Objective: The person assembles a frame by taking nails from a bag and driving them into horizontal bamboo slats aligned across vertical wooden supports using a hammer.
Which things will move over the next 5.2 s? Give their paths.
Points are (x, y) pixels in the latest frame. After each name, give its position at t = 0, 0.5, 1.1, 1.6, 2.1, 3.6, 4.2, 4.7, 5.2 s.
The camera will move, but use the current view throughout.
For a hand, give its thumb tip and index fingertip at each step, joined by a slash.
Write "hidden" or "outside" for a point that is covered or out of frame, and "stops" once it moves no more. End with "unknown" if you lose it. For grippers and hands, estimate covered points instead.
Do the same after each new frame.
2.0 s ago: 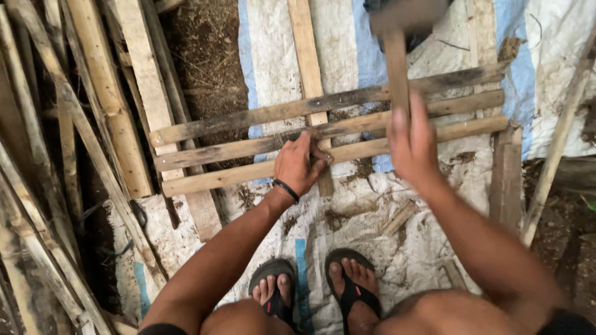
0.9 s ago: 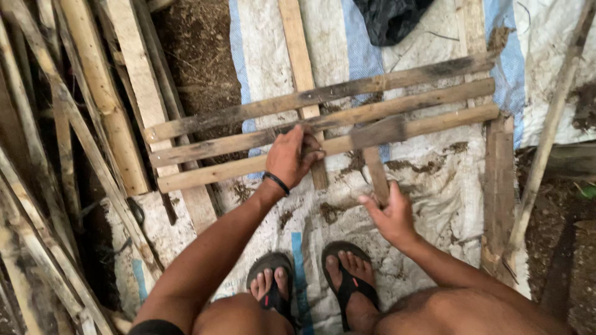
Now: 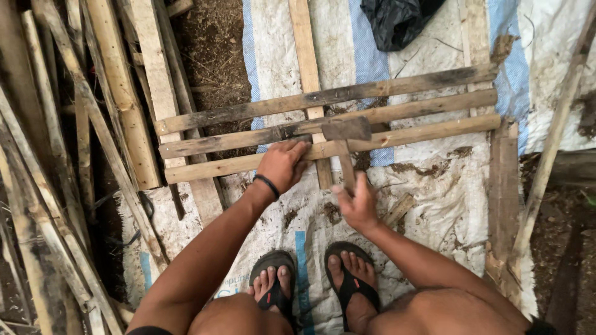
hammer with wooden handle: (346, 156) (353, 170) (346, 160) (340, 163) (339, 167) (358, 220) (356, 217) (357, 211) (419, 197)
left hand: (307, 162)/(306, 145) (302, 161)/(300, 145) (302, 161)/(299, 147) (301, 162)/(299, 145) (301, 161)/(299, 144) (305, 163)/(302, 146) (299, 168)/(304, 146) (264, 180)/(266, 162) (212, 144)/(213, 123)
right hand: (333, 189)/(346, 179) (372, 193)/(361, 186) (374, 192)/(354, 167) (368, 192)/(352, 172) (364, 196)/(348, 177) (383, 236)/(380, 219) (374, 233)/(370, 212) (373, 223)/(368, 206) (424, 207)/(425, 188)

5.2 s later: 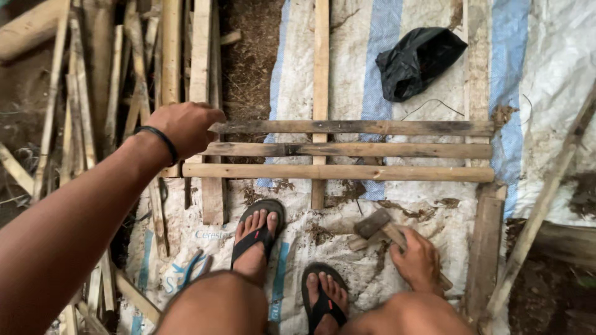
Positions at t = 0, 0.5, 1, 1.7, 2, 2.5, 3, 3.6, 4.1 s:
hammer with wooden handle: (396, 236) (399, 255) (399, 255) (399, 255) (399, 255) (399, 255) (399, 255) (399, 255) hidden
wooden frame with bamboo slats: (321, 79) (321, 79) (320, 88) (324, 93) (324, 89) (325, 89) (324, 86) (321, 76) (318, 53)
left hand: (216, 139)/(223, 123) (199, 77)/(177, 61) (211, 72)/(188, 53) (204, 79)/(194, 63) (208, 85)/(198, 68) (209, 82)/(202, 65) (208, 92)/(193, 76) (212, 83)/(194, 67) (232, 12)/outside
right hand: (395, 244)/(399, 227) (412, 260)/(426, 243) (515, 228)/(519, 211) (482, 142)/(483, 155) (488, 143)/(483, 156) (487, 156)/(483, 167) (488, 149)/(484, 161) (483, 137)/(493, 148) (439, 125)/(457, 113)

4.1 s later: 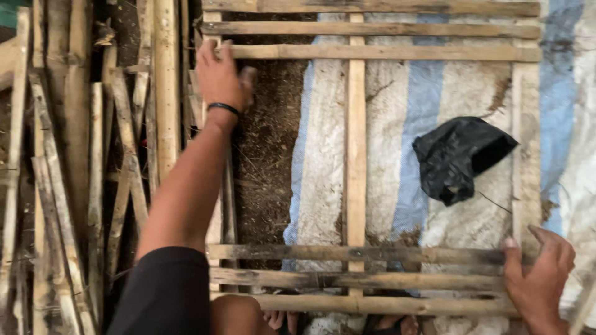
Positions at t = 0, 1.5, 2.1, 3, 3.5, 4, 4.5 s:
left hand: (253, 67)/(226, 38) (321, 54)/(286, 6) (322, 54)/(290, 4) (321, 52)/(286, 4) (320, 46)/outside (316, 44)/outside (288, 66)/(256, 12)
right hand: (513, 251)/(536, 241) (342, 53)/(359, 25) (327, 35)/(346, 7) (356, 82)/(383, 57) (402, 217)/(398, 201) (393, 163)/(403, 143) (351, 110)/(375, 98)

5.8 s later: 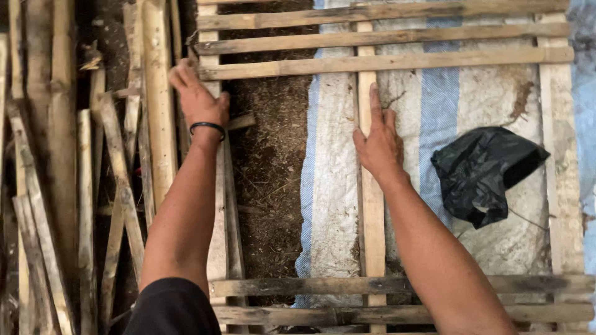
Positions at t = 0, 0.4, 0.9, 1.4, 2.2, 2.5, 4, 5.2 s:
left hand: (221, 90)/(184, 52) (216, 99)/(181, 58) (214, 99)/(182, 64) (297, 88)/(255, 32) (296, 77)/(247, 23) (299, 75)/(253, 22) (307, 71)/(260, 17) (277, 56)/(290, 46)
right hand: (355, 133)/(380, 88) (350, 122)/(360, 85) (349, 105)/(359, 64) (346, 106)/(354, 64) (348, 111)/(358, 70) (351, 110)/(363, 70) (308, 51)/(330, 19) outside

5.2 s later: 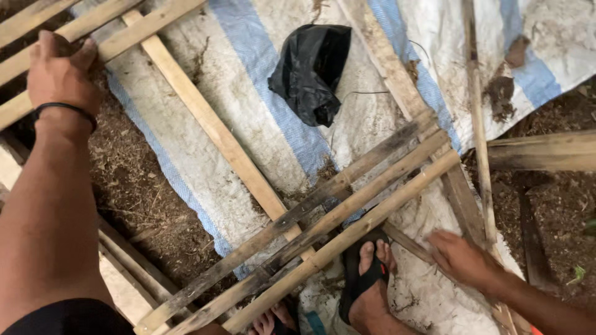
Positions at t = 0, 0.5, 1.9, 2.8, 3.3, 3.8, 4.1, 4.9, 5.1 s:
hammer with wooden handle: (408, 244) (408, 244) (408, 244) (408, 244) (408, 244) (430, 253) (492, 245) (175, 11) (167, 29)
left hand: (86, 75)/(92, 57) (125, 44)/(121, 20) (161, 43)/(147, 41) (170, 50)/(142, 30) (176, 48)/(160, 52) (177, 54)/(165, 59) (174, 46)/(162, 50) (169, 39)/(156, 44) (168, 39)/(149, 36)
right hand: (435, 253)/(430, 244) (348, 76)/(345, 71) (262, 48)/(259, 47) (163, 46)/(161, 38) (326, 154)/(336, 150) (417, 268)/(418, 242) (444, 252)/(442, 226) (211, 60)/(185, 26) (222, 67)/(190, 34)

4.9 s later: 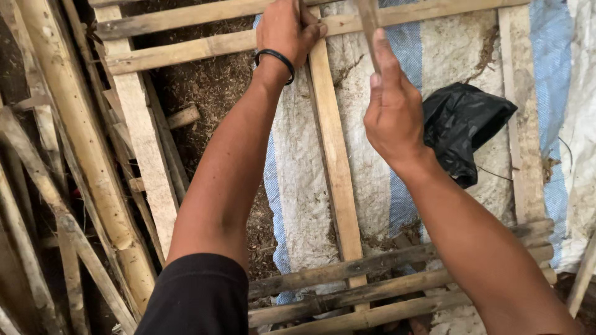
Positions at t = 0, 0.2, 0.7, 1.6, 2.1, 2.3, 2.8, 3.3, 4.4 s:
hammer with wooden handle: (370, 23) (339, 29) (387, 51) (381, 99) stops
left hand: (321, 29)/(308, 29) (320, 29)/(306, 19) (317, 31)/(303, 12) (258, 59)/(248, 32) (260, 55)/(247, 28) (260, 55)/(247, 27) (257, 46)/(246, 33) (252, 49)/(242, 34) (237, 63)/(174, 7)
right hand: (369, 79)/(374, 42) (366, 84)/(360, 44) (381, 111)/(395, 72) (304, 70)/(348, 9) (306, 65)/(347, 9) (305, 65)/(347, 8) (303, 65)/(344, 5) (283, 84)/(279, 36) (284, 104)/(271, 49)

